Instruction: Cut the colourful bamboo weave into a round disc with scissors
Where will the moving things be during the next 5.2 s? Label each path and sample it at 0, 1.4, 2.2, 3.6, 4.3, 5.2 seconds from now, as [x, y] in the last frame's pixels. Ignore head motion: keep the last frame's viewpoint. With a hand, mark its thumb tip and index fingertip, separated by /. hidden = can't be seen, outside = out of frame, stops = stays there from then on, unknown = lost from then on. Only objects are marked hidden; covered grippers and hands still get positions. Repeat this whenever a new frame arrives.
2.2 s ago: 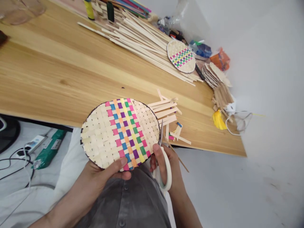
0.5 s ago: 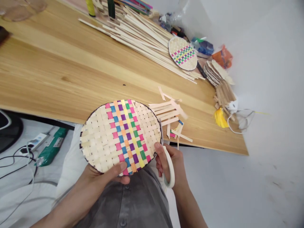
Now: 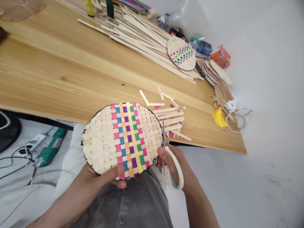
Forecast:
colourful woven bamboo disc: [122, 141] [121, 146] [121, 149] [125, 152] [125, 152] [122, 151]
white-handled scissors: [168, 155] [169, 162] [169, 158] [173, 159] [173, 160] [176, 161]
left hand: [127, 164]/[125, 158] [119, 162]/[109, 143] [120, 163]/[110, 142] [122, 167]/[116, 146] [124, 168]/[121, 146] [117, 164]/[113, 146]
right hand: [157, 146]/[161, 162] [156, 154]/[160, 165] [158, 150]/[165, 165] [161, 156]/[161, 159] [159, 154]/[170, 166] [165, 154]/[161, 158]

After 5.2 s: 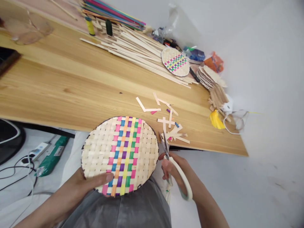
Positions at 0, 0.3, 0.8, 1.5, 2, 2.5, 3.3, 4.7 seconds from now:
colourful woven bamboo disc: [120, 156] [121, 161] [122, 162] [123, 163] [123, 159] [127, 155] [128, 153] [79, 94]
white-handled scissors: [172, 164] [167, 160] [169, 161] [169, 161] [178, 161] [176, 163] [174, 162] [194, 170]
left hand: [114, 169]/[112, 151] [112, 179]/[113, 155] [112, 181]/[114, 158] [115, 181]/[113, 155] [114, 172]/[117, 160] [114, 161]/[121, 169] [121, 174]/[126, 166] [80, 110]/[80, 106]
right hand: [161, 158]/[159, 163] [157, 155]/[159, 167] [157, 159]/[160, 165] [158, 155]/[167, 169] [169, 159]/[165, 155] [166, 157]/[163, 153] [165, 155]/[161, 145] [189, 161]/[181, 152]

